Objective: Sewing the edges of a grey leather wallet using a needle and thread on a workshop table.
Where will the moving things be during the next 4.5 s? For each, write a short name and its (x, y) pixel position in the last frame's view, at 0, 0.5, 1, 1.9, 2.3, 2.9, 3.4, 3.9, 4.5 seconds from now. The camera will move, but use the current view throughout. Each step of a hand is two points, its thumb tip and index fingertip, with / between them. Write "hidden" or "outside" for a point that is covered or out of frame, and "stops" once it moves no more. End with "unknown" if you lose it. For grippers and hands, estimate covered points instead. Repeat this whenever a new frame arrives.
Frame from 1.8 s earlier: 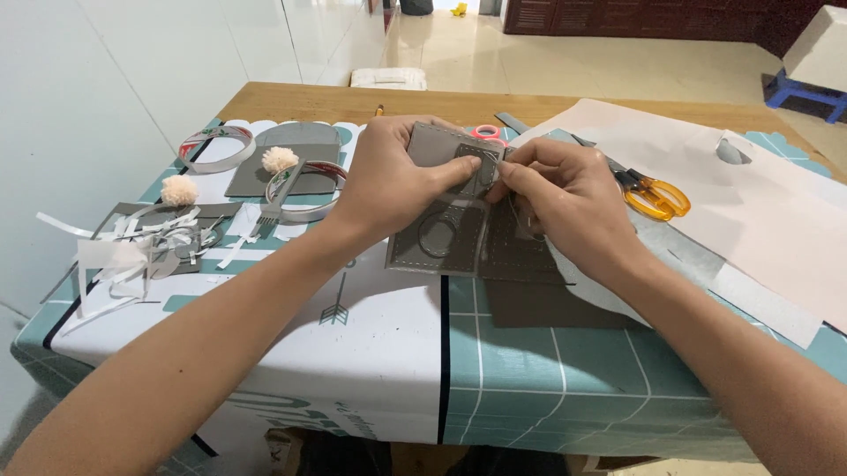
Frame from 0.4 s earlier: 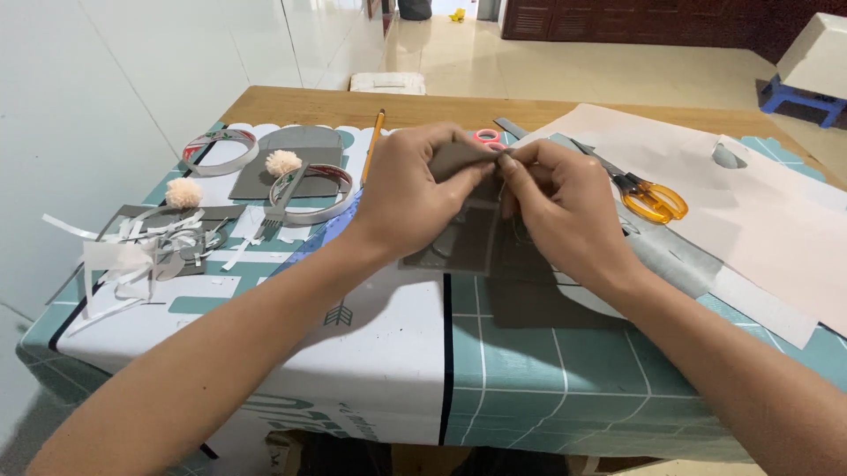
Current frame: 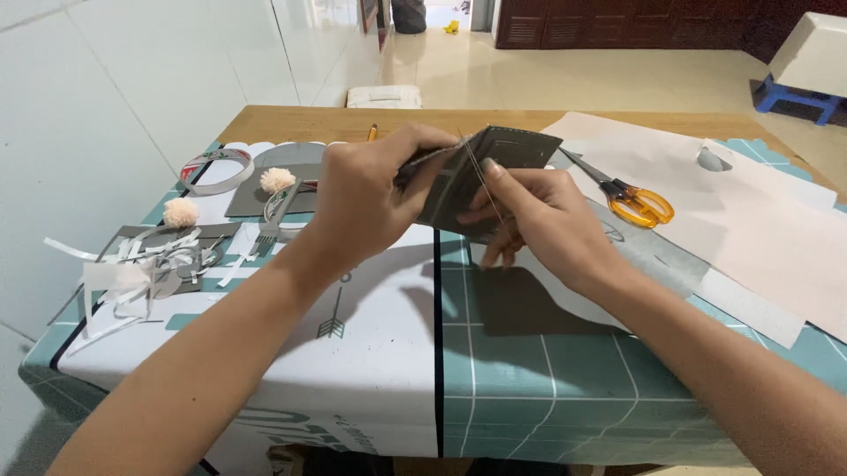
grey leather wallet: (471, 178) (483, 181) (481, 197) (467, 185) (456, 186) (458, 190) (472, 212) (461, 232) (459, 249)
sewing needle with white thread: (472, 159) (489, 160) (497, 179) (506, 163) (485, 176) (600, 103) (595, 114) (567, 116) (489, 183)
left hand: (439, 156)/(461, 147) (463, 166)/(474, 165) (476, 198)/(484, 194) (468, 189)/(480, 184) (469, 187)/(478, 180) (463, 182)/(463, 165) (455, 162)/(436, 166) (453, 166)/(448, 167) (463, 182)/(419, 197)
right hand: (490, 168)/(467, 210) (503, 154)/(504, 135) (495, 167)/(501, 182) (525, 129)/(506, 162) (488, 169)/(474, 169) (604, 95)/(606, 102) (597, 102)/(597, 119) (583, 125)/(567, 112) (492, 185)/(510, 222)

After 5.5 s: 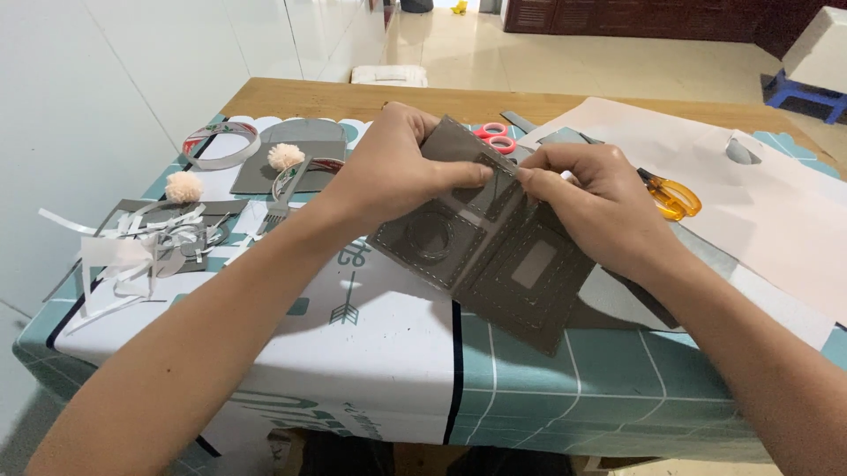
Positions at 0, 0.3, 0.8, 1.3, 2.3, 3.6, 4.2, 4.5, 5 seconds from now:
grey leather wallet: (484, 235) (486, 240) (493, 247) (489, 232) (473, 239) (459, 215) (473, 231) stops
sewing needle with white thread: (516, 169) (514, 177) (510, 174) (512, 165) (511, 170) (564, 100) (508, 159) (511, 154) (514, 155)
left hand: (490, 174)/(459, 184) (481, 183)/(438, 190) (492, 188)/(448, 194) (478, 175)/(483, 166) (480, 184)/(476, 172) (477, 148)/(448, 178) (491, 169)/(482, 167) (481, 177)/(477, 173) (497, 168)/(498, 154)
right hand: (524, 171)/(531, 207) (522, 179)/(520, 200) (521, 182)/(516, 197) (524, 175)/(513, 195) (526, 169)/(510, 197) (565, 118)/(573, 150) (520, 162)/(523, 197) (525, 156)/(516, 184) (528, 157)/(527, 193)

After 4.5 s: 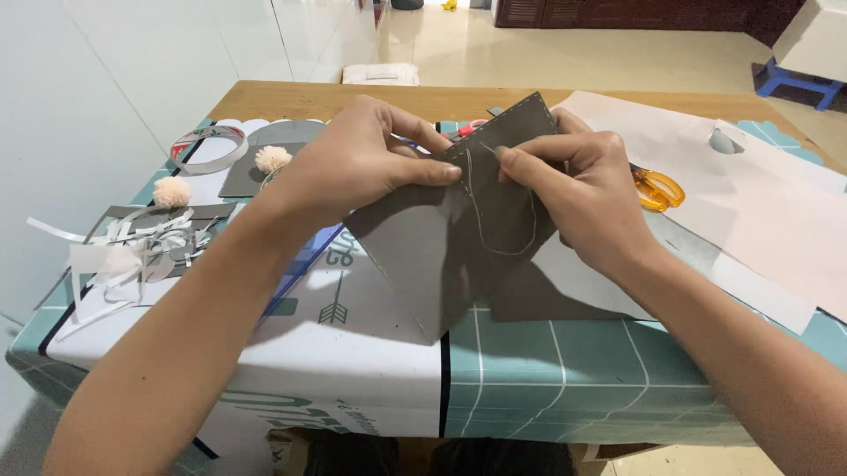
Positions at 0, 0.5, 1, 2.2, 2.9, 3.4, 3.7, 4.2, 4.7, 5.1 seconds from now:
grey leather wallet: (454, 222) (458, 220) (460, 219) (470, 218) (475, 230) (489, 237) (505, 223) (502, 236) (506, 238) (503, 243)
left hand: (461, 173)/(458, 170) (476, 165)/(478, 150) (476, 164)/(478, 142) (465, 154)/(470, 144) (465, 163)/(484, 168) (474, 169)/(443, 194) (445, 110)/(453, 64) (493, 172)/(480, 174) (486, 165)/(471, 174) (486, 170)/(448, 188)
right hand: (505, 152)/(498, 180) (508, 152)/(509, 188) (510, 152)/(507, 187) (505, 141)/(507, 162) (504, 156)/(505, 199) (499, 148)/(499, 191) (512, 139)/(496, 167) (512, 166)/(491, 169) (518, 180)/(509, 178) (544, 175)/(492, 178)

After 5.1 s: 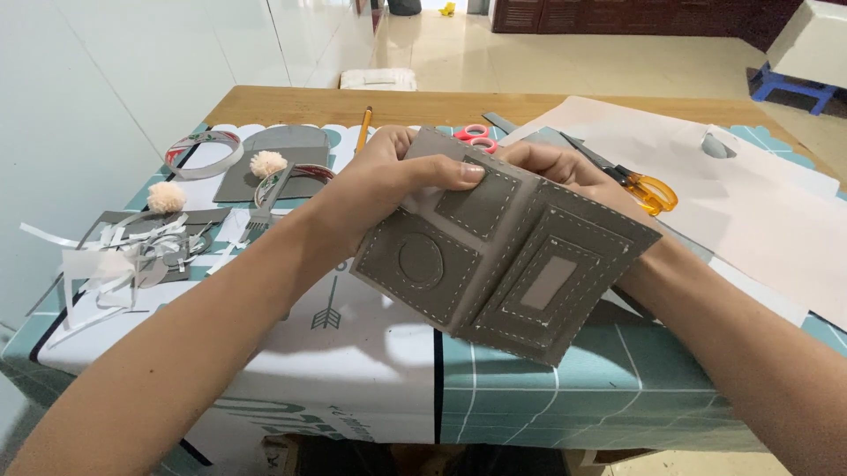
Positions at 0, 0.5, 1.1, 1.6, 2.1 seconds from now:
grey leather wallet: (498, 249) (493, 257) (486, 259) (483, 260) (477, 264)
left hand: (480, 176)/(443, 194) (475, 177)/(450, 163) (477, 191)/(460, 188) stops
right hand: (537, 182)/(487, 183) (521, 197)/(485, 182) (510, 193)/(476, 183) stops

